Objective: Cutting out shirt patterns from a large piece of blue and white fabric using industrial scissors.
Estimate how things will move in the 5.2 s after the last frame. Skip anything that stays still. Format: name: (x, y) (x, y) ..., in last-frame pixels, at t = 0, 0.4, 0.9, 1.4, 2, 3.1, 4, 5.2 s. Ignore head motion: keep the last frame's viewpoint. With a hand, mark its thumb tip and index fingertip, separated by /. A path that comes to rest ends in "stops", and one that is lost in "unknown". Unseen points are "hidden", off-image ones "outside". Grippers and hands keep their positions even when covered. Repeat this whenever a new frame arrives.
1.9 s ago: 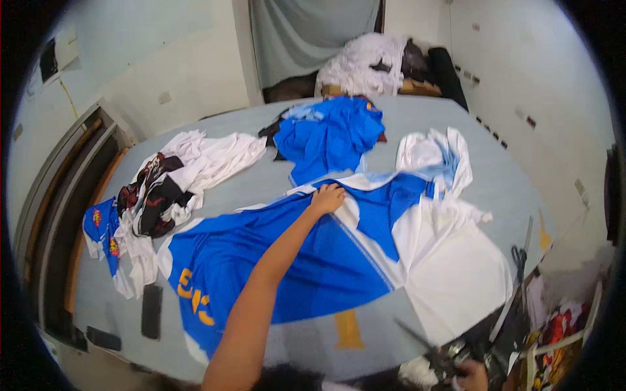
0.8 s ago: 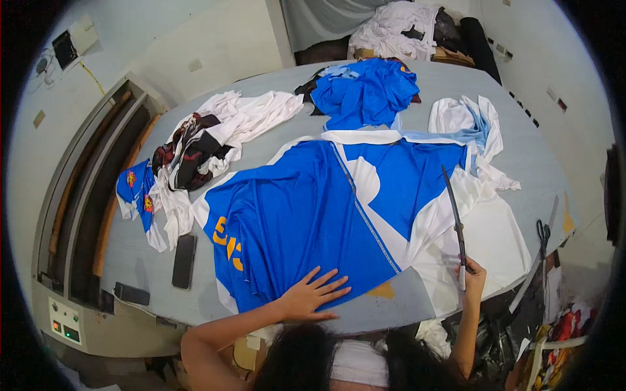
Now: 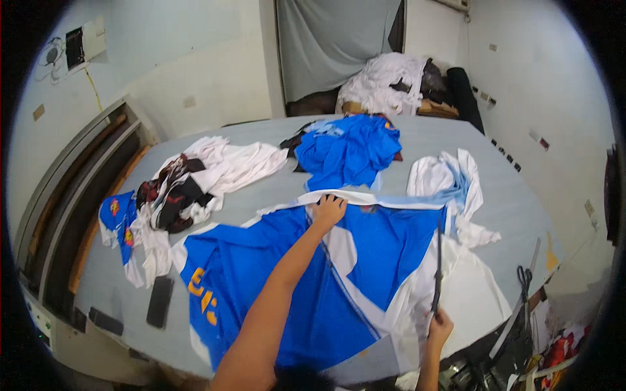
large black tailor's scissors: (437, 278) (416, 284) (434, 279) (405, 374) (404, 365) (394, 353) stops
blue shirt panel with orange lettering: (289, 293) (261, 288) (281, 277) (272, 289) stops
blue and white fabric with round crest: (421, 244) (413, 222) (420, 251) stops
left hand: (345, 203)/(342, 201) (316, 172)/(314, 170) (343, 304)/(343, 278) (330, 319)/(322, 295) (364, 336)/(358, 307) unknown
right hand: (429, 314)/(433, 305) (414, 323)/(421, 311) (425, 318)/(429, 309) outside outside (394, 383)/(413, 383) (394, 385)/(405, 386) (387, 383)/(402, 383)

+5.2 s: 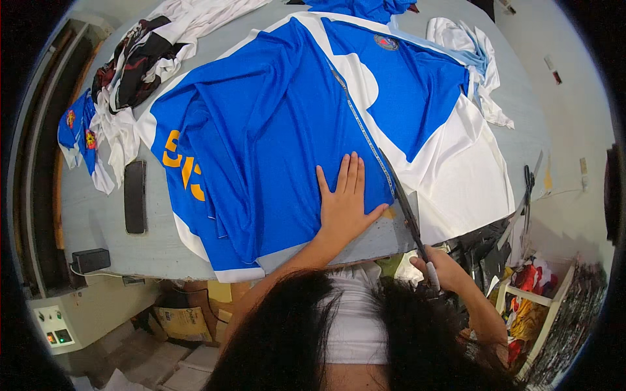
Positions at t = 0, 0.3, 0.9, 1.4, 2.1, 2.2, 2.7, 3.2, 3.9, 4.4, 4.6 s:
large black tailor's scissors: (412, 224) (411, 221) (406, 202) (403, 196) (383, 162) (382, 156) (374, 140) (369, 126) (354, 101) (345, 89) (347, 91)
right hand: (412, 260)/(422, 260) (414, 257)/(425, 262) (405, 238)/(420, 239) (400, 227)/(420, 238) (384, 196)/(403, 211) (378, 190)/(400, 204) (372, 170)/(396, 195) (369, 153)/(393, 176) (348, 124)/(374, 146) (344, 115)/(362, 126) (341, 115)/(358, 126)

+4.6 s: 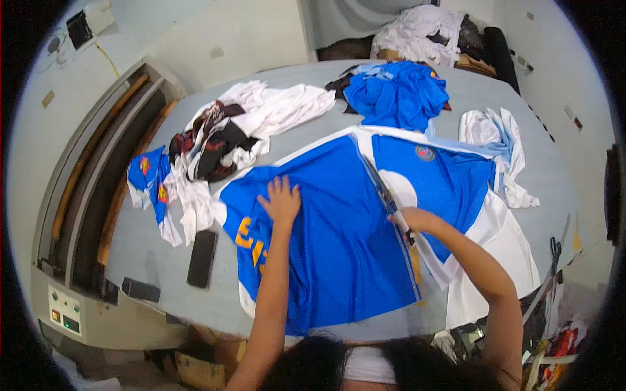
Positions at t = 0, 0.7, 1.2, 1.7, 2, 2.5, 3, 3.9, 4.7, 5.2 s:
large black tailor's scissors: (387, 198) (382, 204) (371, 194) (364, 187) (366, 186) (358, 174) (357, 172) stops
left hand: (294, 190)/(282, 179) (350, 180)/(341, 150) (348, 182)/(343, 146) (349, 182)/(341, 143) (350, 182)/(340, 142) (348, 165)/(341, 139) (345, 163)/(337, 134) unknown
right hand: (382, 220)/(396, 228) (385, 223)/(403, 245) (369, 211)/(384, 232) (357, 204)/(373, 223) (359, 205)/(373, 218) (355, 192)/(371, 211) (347, 185)/(367, 202) (350, 183)/(363, 198) stops

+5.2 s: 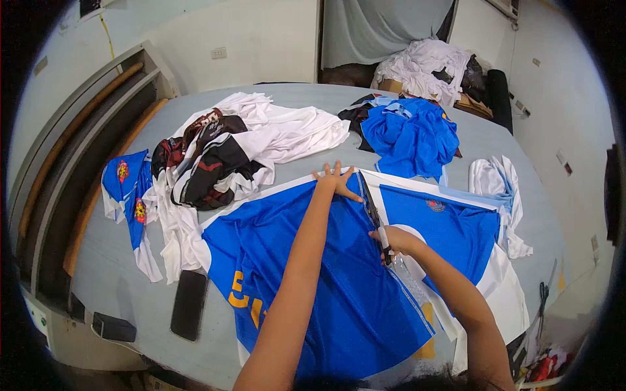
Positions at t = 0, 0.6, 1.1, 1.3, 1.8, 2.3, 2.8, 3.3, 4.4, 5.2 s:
large black tailor's scissors: (374, 214) (372, 210) (374, 211) (400, 241) (507, 310) (507, 312) (492, 345) (496, 356) stops
blue shirt panel with orange lettering: (323, 276) (323, 276) (323, 276) (320, 285) (321, 287) (359, 299) (371, 303) (379, 307) (335, 336) (382, 246)
blue and white fabric with round crest: (471, 249) (471, 249) (471, 249) (470, 251) (498, 243) (510, 254) (514, 260) stops
right hand: (367, 233)/(376, 242) (364, 226)/(371, 235) (364, 225)/(370, 234) (382, 248)/(390, 263) (494, 303)/(494, 311) (497, 301)/(493, 309) (459, 353)/(470, 350) (435, 338)/(437, 311) (441, 328)/(440, 318) (505, 314)/(507, 305)

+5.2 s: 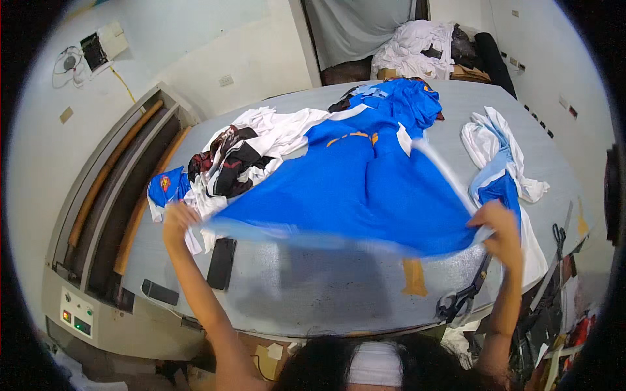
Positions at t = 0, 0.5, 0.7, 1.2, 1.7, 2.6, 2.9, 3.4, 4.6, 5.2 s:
large black tailor's scissors: (476, 282) (476, 282) (484, 281) (486, 297) (452, 368) (445, 358) (445, 355) (446, 338) (449, 307) (447, 290)
blue shirt panel with orange lettering: (352, 191) (360, 218) (363, 215) (365, 220) stops
left hand: (176, 210)/(182, 211) (345, 259)/(349, 253) (417, 292)/(427, 274) (427, 307)/(435, 299) (437, 305)/(448, 288) (438, 310)/(443, 273) (438, 310)/(442, 272) unknown
right hand: (480, 237)/(475, 224) (447, 282)/(452, 277) (455, 297)/(468, 289) (473, 312)/(477, 316) outside (427, 387)/(431, 386) (426, 387)/(430, 387) (430, 366)/(436, 372) (438, 343)/(449, 355) (440, 324)/(450, 337)

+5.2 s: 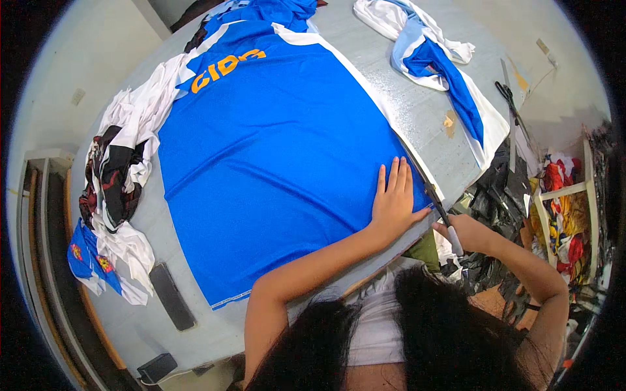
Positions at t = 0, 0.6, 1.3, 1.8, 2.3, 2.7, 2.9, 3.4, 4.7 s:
large black tailor's scissors: (430, 191) (422, 171) (408, 149) (398, 129) (385, 112) (379, 99) (374, 97) (360, 81) (381, 97)
blue shirt panel with orange lettering: (279, 149) (279, 149) (279, 149) (279, 149) (279, 149) (279, 149) (279, 149) (279, 149) (264, 155)
left hand: (429, 210)/(406, 166) (426, 214)/(409, 172) (425, 238)/(430, 208) (425, 236)/(431, 210) (426, 235)/(432, 209) (426, 235)/(433, 210) (427, 235)/(433, 210) (426, 236)/(432, 210) (394, 196)/(388, 160)
right hand: (432, 225)/(447, 231) (423, 202)/(437, 220) (411, 178)/(431, 196) (400, 155)/(421, 174) (394, 141)/(399, 146) (383, 133)/(392, 138) (377, 125)/(391, 132) (362, 101)/(383, 118) (391, 114)/(404, 126)

